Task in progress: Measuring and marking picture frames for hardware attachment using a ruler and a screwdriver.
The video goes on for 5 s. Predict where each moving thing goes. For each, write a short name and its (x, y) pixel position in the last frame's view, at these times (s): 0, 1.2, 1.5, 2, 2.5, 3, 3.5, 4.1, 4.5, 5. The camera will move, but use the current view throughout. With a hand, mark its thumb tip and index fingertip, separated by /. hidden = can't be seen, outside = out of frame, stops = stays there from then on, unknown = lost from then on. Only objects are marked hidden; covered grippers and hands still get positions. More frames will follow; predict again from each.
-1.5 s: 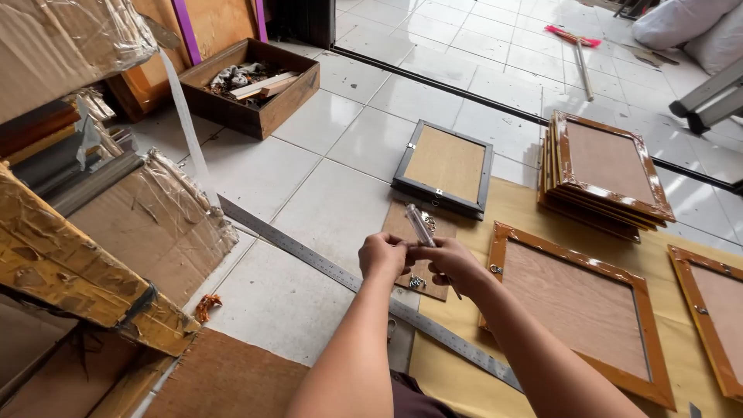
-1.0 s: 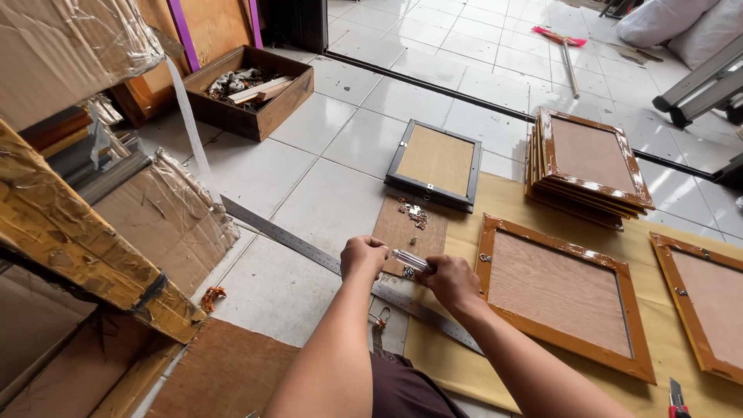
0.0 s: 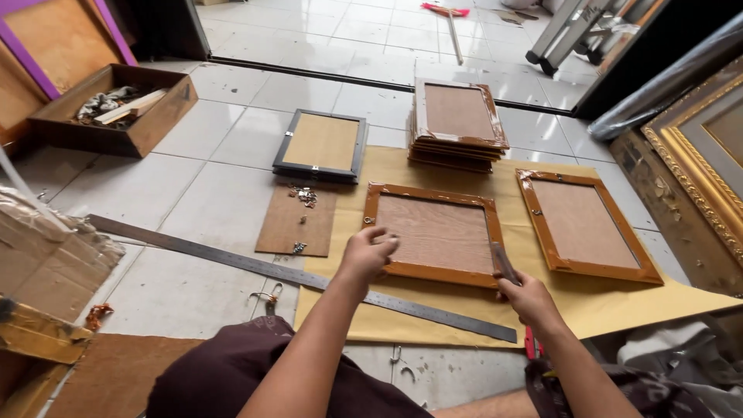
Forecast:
clear-handled screwdriver: (507, 266) (503, 249) (473, 249) (458, 250) (460, 255) (459, 259) (456, 260) (458, 257) (456, 260) (464, 251)
small metal frame hanger: (389, 237) (400, 245) (434, 272) (442, 266) (444, 274) (444, 277) (443, 276) stops
left hand: (399, 241)/(384, 232) (401, 252)/(396, 247) (434, 276)/(432, 269) (440, 273)/(441, 266) (441, 277)/(443, 269) (441, 282)/(442, 273) (440, 284)/(441, 275) (437, 281)/(436, 273) (445, 280)/(443, 271) (439, 280)/(438, 272)
right hand: (498, 285)/(499, 276) (493, 265)/(492, 269) (462, 262)/(456, 263) (450, 265)/(446, 266) (451, 271)/(447, 268) (448, 275)/(449, 276) (444, 276)/(446, 277) (442, 271)/(445, 268) (449, 270)/(448, 277) (444, 270)/(452, 268)

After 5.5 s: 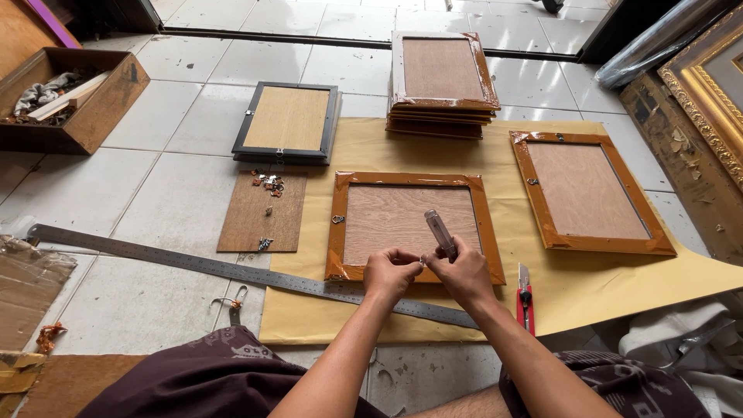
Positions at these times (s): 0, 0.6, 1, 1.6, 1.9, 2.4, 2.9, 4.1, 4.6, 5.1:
clear-handled screwdriver: (442, 238) (443, 237) (447, 235) (441, 240) (440, 239) (439, 238) (447, 237) (465, 219) (446, 229) (445, 229)
right hand: (426, 260)/(436, 257) (423, 264)/(435, 257) (428, 260)/(438, 256) (425, 264)/(432, 260) (423, 260)/(434, 261) (423, 264)/(429, 261) (425, 259)/(436, 257) (457, 215)/(473, 196) (441, 230)/(454, 205) (440, 230)/(451, 206)

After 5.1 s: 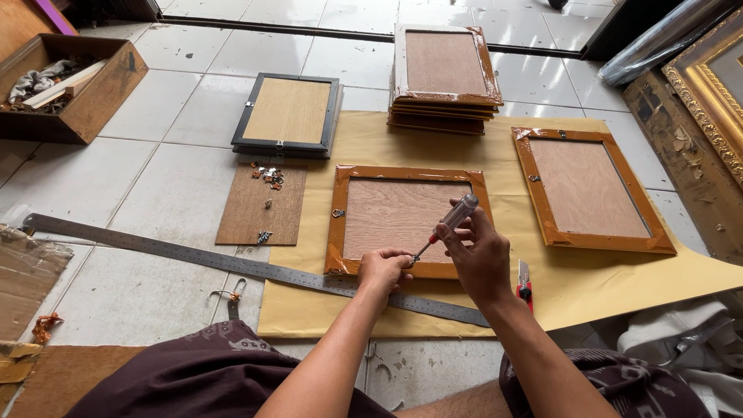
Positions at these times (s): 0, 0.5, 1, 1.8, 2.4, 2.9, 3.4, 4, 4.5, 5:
clear-handled screwdriver: (447, 224) (443, 229) (442, 231) (447, 238) (435, 248) (430, 242) (433, 243) (422, 253) (420, 242) (429, 242)
left hand: (410, 261)/(412, 255) (409, 265)/(413, 259) (408, 268)/(413, 261) (408, 267)/(414, 262) (411, 280)/(407, 269) (418, 292)/(408, 259) (416, 300)/(408, 262) (416, 303)/(408, 268) (435, 315)/(406, 264) (434, 324)/(420, 265)
right hand: (441, 225)/(453, 201) (435, 234)/(444, 205) (430, 235)/(440, 214) (455, 238)/(445, 236) (427, 245)/(454, 231) (421, 227)/(432, 244) (460, 238)/(427, 225) (399, 238)/(425, 240) (414, 239)/(422, 247) (445, 242)/(410, 226)

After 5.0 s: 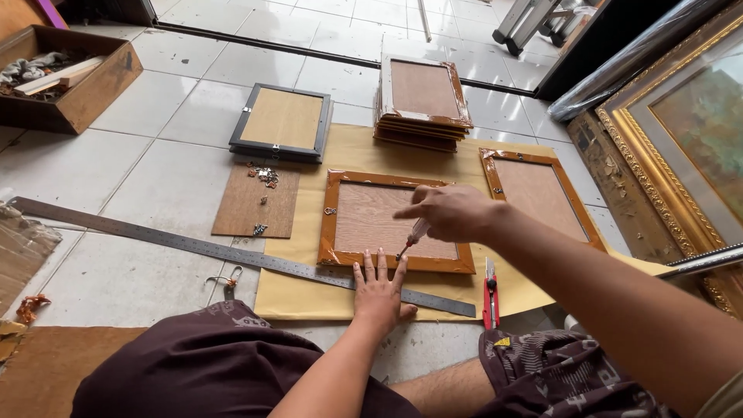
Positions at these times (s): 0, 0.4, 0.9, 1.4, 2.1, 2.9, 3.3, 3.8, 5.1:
left hand: (416, 311)/(403, 260) (416, 315)/(400, 266) (412, 317)/(391, 259) (416, 318)/(391, 256) (417, 318)/(390, 260) (416, 313)/(392, 261) (419, 319)/(392, 261) (421, 325)/(392, 259) (421, 325)/(393, 259)
right hand: (431, 233)/(400, 220) (408, 227)/(422, 240) (433, 234)/(411, 242) (417, 233)/(440, 244) (405, 231)/(417, 239) (412, 230)/(420, 241) (437, 244)/(401, 233) (419, 242)/(417, 238) (423, 233)/(412, 242)

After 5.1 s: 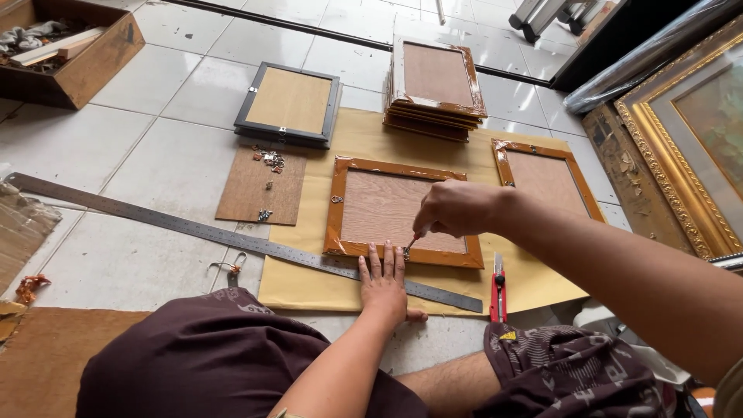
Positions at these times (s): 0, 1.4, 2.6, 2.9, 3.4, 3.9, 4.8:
right hand: (432, 227)/(420, 235) (437, 236)/(422, 202) (429, 228)/(423, 233) (420, 220)/(431, 232) (430, 235)/(425, 240) (428, 228)/(425, 197) (419, 241)/(425, 215)

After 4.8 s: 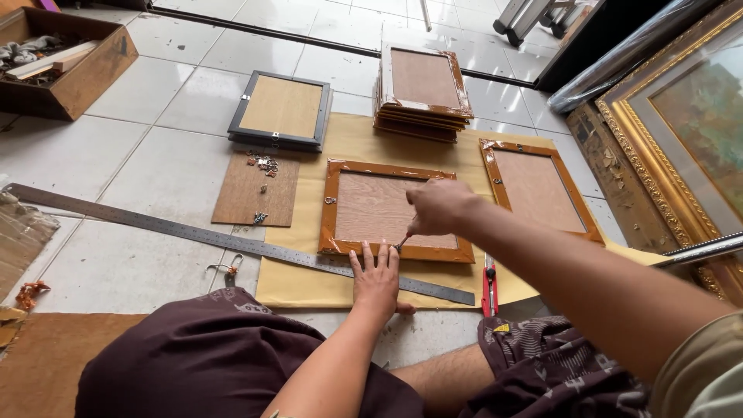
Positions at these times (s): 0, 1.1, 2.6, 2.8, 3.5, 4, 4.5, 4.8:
right hand: (406, 235)/(412, 211) (408, 229)/(398, 232) (427, 225)/(414, 233) (402, 221)/(400, 224) (421, 228)/(412, 238) (421, 229)/(420, 217) (407, 226)/(403, 225) (410, 237)/(418, 227)

